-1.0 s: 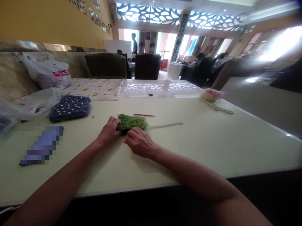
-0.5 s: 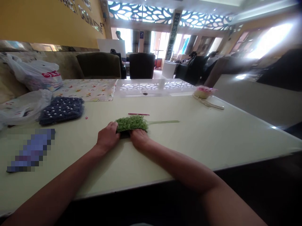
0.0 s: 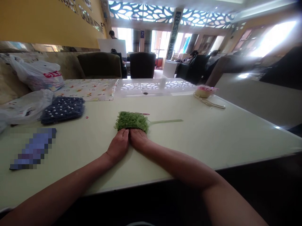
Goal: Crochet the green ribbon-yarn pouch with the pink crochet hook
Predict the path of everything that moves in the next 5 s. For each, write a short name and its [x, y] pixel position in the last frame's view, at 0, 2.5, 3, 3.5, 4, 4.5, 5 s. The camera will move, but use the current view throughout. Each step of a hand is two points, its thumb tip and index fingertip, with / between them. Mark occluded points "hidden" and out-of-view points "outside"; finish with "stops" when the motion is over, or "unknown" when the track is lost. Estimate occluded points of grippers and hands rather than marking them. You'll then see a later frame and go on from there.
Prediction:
green crocheted pouch: [132, 122] [127, 125] [126, 124] [129, 127] [129, 126] [127, 127] [126, 127]
left hand: [128, 136]/[132, 133] [126, 131]/[127, 127] [125, 132]/[127, 131] [120, 123]/[120, 114] [124, 129]/[124, 122] [117, 122]/[110, 116] [116, 118]/[117, 117]
right hand: [129, 132]/[128, 131] [129, 129]/[127, 121] [128, 132]/[124, 128] [120, 138]/[120, 135] [133, 141]/[130, 137] [139, 130]/[138, 121] [138, 123]/[138, 118]

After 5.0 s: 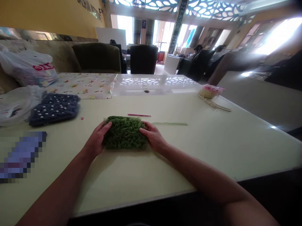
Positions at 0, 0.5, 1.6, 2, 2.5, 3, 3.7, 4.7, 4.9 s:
green crocheted pouch: [125, 132] [127, 141] [131, 132] [123, 128] [129, 128] [134, 125] [133, 125] [128, 126] [133, 126]
left hand: [114, 123]/[116, 121] [118, 124]/[117, 131] [125, 135]/[129, 132] [119, 130]/[125, 128] [133, 139]/[133, 141] [130, 135]/[130, 134] [136, 140]/[130, 137] [122, 131]/[126, 126] [126, 130]/[128, 127]
right hand: [139, 129]/[139, 123] [142, 127]/[143, 128] [141, 131]/[140, 126] [135, 141]/[138, 131] [141, 134]/[143, 138] [134, 141]/[132, 139] [138, 135]/[144, 140] [139, 139]/[139, 131] [144, 137]/[145, 122]

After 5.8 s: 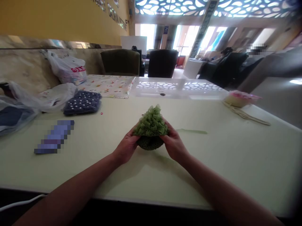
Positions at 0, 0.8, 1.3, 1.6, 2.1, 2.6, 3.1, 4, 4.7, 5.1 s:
green crocheted pouch: [151, 129] [151, 141] [150, 142] [150, 147] [147, 148] [151, 138] [152, 137] [145, 126] [145, 130] [146, 132]
left hand: [145, 132]/[145, 121] [142, 136]/[145, 133] [146, 139]/[145, 121] [146, 136]/[148, 137] [139, 126]/[144, 131] [145, 135]/[148, 132] [142, 130]/[148, 133] [142, 128]/[142, 124] [141, 130]/[145, 131] [143, 132]/[144, 129]
right hand: [157, 132]/[159, 116] [152, 141]/[149, 134] [152, 141]/[151, 124] [152, 140]/[149, 136] [151, 136]/[151, 140] [158, 129]/[163, 137] [167, 121]/[166, 131] [152, 132]/[155, 130] [155, 137]/[156, 133] [156, 139]/[154, 126]

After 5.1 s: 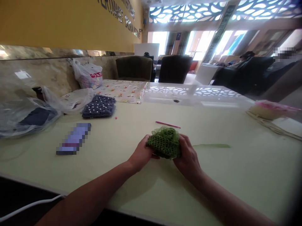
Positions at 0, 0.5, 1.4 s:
green crocheted pouch: [164, 143] [136, 119] [140, 122]
pink crochet hook: [168, 125] [167, 124] [159, 130]
left hand: [161, 142]/[161, 139] [135, 125]/[134, 121] [137, 127]/[136, 125]
right hand: [174, 151]/[172, 136] [176, 129]/[174, 128] [160, 124]/[159, 128]

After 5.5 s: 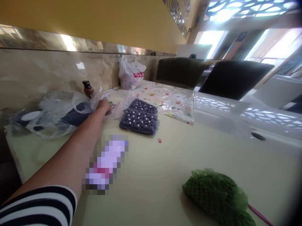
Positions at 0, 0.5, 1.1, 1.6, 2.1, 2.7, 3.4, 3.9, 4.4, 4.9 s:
green crocheted pouch: [218, 197] [218, 197] [218, 197] [218, 197] [218, 197] [218, 197] outside outside hidden hidden
small purple yarn needle: hidden hidden [193, 122] outside outside outside outside hidden hidden outside
left hand: [114, 102]/[111, 101] [112, 101]/[110, 100] [199, 125]/[193, 126] unknown

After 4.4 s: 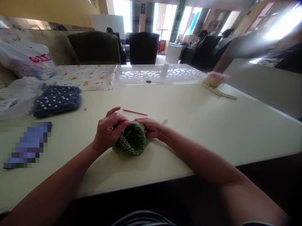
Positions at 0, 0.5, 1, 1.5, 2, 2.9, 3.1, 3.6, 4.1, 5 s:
green crocheted pouch: [131, 139] [117, 124] [101, 117] stops
small purple yarn needle: [132, 122] [113, 107] [108, 106] [98, 103] [93, 104] [130, 128] [136, 130] [129, 124] [125, 118] [128, 118]
green ribbon yarn tail: [164, 122] [137, 154] [143, 109] [156, 100] [153, 99] [144, 126] [143, 125] [136, 124] [139, 122] [139, 122]
left hand: [128, 123]/[128, 125] [111, 106]/[110, 109] [106, 104]/[106, 107] [95, 101]/[93, 102] [92, 101]/[90, 103] [133, 123]/[131, 128] [139, 126]/[138, 130] [133, 123]/[129, 128] [130, 118]/[127, 123] [131, 120]/[131, 121]
right hand: [132, 123]/[135, 124] [124, 130]/[125, 129] [152, 98]/[154, 104] [184, 81]/[184, 88] [189, 88]/[188, 83] [144, 102]/[144, 112] [144, 104]/[143, 114] [130, 124]/[132, 127] [137, 112]/[139, 117] [137, 112]/[140, 117]

